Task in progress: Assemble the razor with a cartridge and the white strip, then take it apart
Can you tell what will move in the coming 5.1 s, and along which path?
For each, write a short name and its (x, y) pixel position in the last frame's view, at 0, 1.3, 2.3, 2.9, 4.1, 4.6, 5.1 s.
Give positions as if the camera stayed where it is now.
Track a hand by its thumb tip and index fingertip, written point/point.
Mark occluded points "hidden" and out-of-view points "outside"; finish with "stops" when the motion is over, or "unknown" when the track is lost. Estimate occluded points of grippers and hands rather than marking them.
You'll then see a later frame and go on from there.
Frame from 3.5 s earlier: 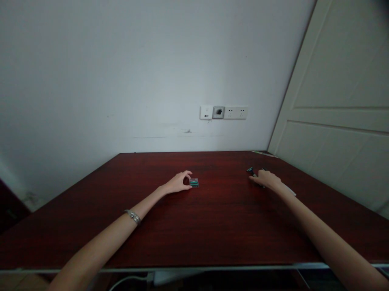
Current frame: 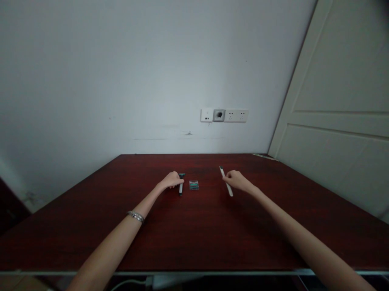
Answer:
grey and black razor handle: (181, 185) (180, 186) (192, 181) (200, 179) (195, 189) (196, 191) (199, 186)
white toothbrush: (226, 181) (205, 191) stops
dark razor cartridge: (182, 174) (182, 174) (193, 165) (199, 164) (189, 175) (188, 178) (178, 177)
left hand: (183, 181)/(179, 186) (184, 181)/(179, 186) (194, 173)/(190, 181) (187, 167)/(191, 170) (182, 167)/(194, 170) (184, 168)/(197, 171) (175, 167)/(185, 171)
right hand: (224, 178)/(227, 184) (204, 179)/(208, 185) (193, 171)/(193, 176) (197, 168)/(197, 172) (191, 175)/(190, 185) (189, 176)/(191, 186) (194, 172)/(194, 182)

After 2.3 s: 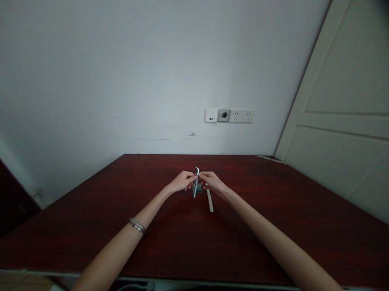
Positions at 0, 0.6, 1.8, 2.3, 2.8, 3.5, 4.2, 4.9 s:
grey and black razor handle: (196, 184) (203, 183) (199, 193) (200, 195) (203, 191) (203, 191) (201, 179) (195, 174)
dark razor cartridge: (197, 168) (203, 167) (192, 179) (192, 181) (181, 179) (179, 182) hidden hidden
left hand: (198, 177)/(194, 184) (191, 170)/(195, 173) (186, 169)/(198, 173) (188, 170)/(201, 174) (179, 169)/(188, 173) (178, 164)/(183, 172) (187, 176)/(193, 172) (200, 175)/(200, 174)
right hand: (197, 175)/(197, 179) (201, 171)/(201, 175) (195, 178)/(194, 189) (193, 180)/(194, 190) (198, 176)/(198, 186) (199, 175)/(197, 186) (201, 174)/(200, 173) (209, 173)/(210, 170)

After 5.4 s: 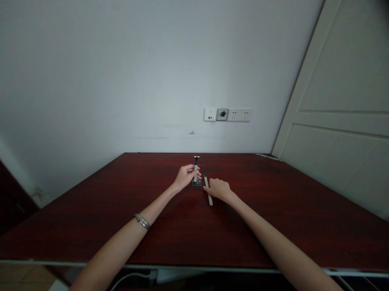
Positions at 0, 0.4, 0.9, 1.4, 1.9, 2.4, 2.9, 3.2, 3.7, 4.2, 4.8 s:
white toothbrush: (208, 190) (209, 181) (216, 156) (208, 160) (207, 163) (215, 163) (217, 163) (210, 162) (215, 164) (218, 163) (220, 160)
right hand: (204, 187)/(209, 186) (210, 182)/(212, 183) (217, 161)/(212, 152) (209, 160)/(206, 157) (209, 163)/(205, 160) (215, 164)/(211, 160) (216, 163)/(211, 160) (212, 163)/(208, 159) (216, 166)/(211, 163) (218, 163)/(213, 160) (220, 162)/(215, 159)

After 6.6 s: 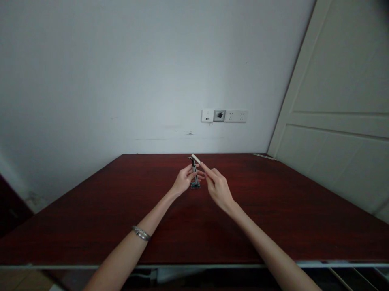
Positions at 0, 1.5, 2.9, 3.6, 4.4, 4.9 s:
white toothbrush: (204, 167) (210, 167) (207, 159) (210, 157) (211, 162) (212, 165)
left hand: (199, 173)/(200, 166) (197, 175)/(192, 172) (195, 172)/(195, 169) (195, 173)/(195, 170) (197, 175)/(197, 173) (197, 176)/(196, 174)
right hand: (207, 177)/(201, 164) (211, 171)/(204, 162) (206, 160)/(208, 165) (207, 158)/(209, 164) (210, 161)/(209, 164) (211, 165)/(210, 167)

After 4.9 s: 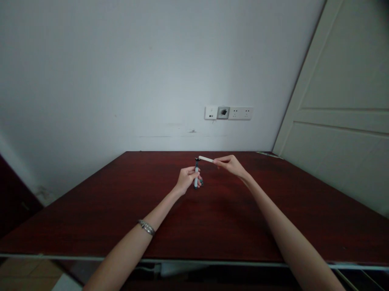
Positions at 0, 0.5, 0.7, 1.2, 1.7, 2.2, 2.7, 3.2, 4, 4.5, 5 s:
white toothbrush: (216, 162) (219, 163) (215, 165) (216, 160) (218, 159) (214, 165) (215, 164) (219, 155) (215, 161) (211, 162) (209, 164)
left hand: (201, 173)/(200, 171) (202, 173)/(202, 172) (202, 173)/(201, 172) (202, 174)/(202, 172) (202, 174)/(201, 169) (198, 173)/(200, 168) (199, 174)/(201, 168) (200, 172)/(198, 167) (203, 171)/(198, 168) (200, 169)/(201, 163) (201, 170)/(202, 167)
right hand: (215, 162)/(214, 164) (216, 161)/(214, 164) (214, 163)/(212, 166) (213, 161)/(211, 161) (218, 158)/(220, 167) (214, 163)/(215, 169) (216, 164)/(215, 170) (218, 157)/(214, 155) (214, 161)/(210, 160) (213, 164)/(207, 156) (211, 166)/(205, 157)

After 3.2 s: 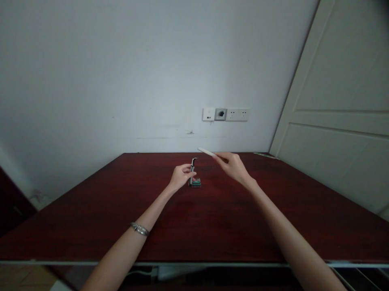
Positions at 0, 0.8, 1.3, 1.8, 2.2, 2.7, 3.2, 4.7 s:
white toothbrush: (216, 156) (212, 162) (208, 163) (205, 165) (209, 164) (202, 179) (202, 181) (206, 179)
right hand: (214, 158)/(211, 156) (211, 162)/(207, 161) (209, 165)/(204, 157) (208, 167)/(202, 158) (209, 165)/(205, 170) (200, 174)/(202, 182) (200, 178)/(201, 186) (204, 177)/(203, 186)

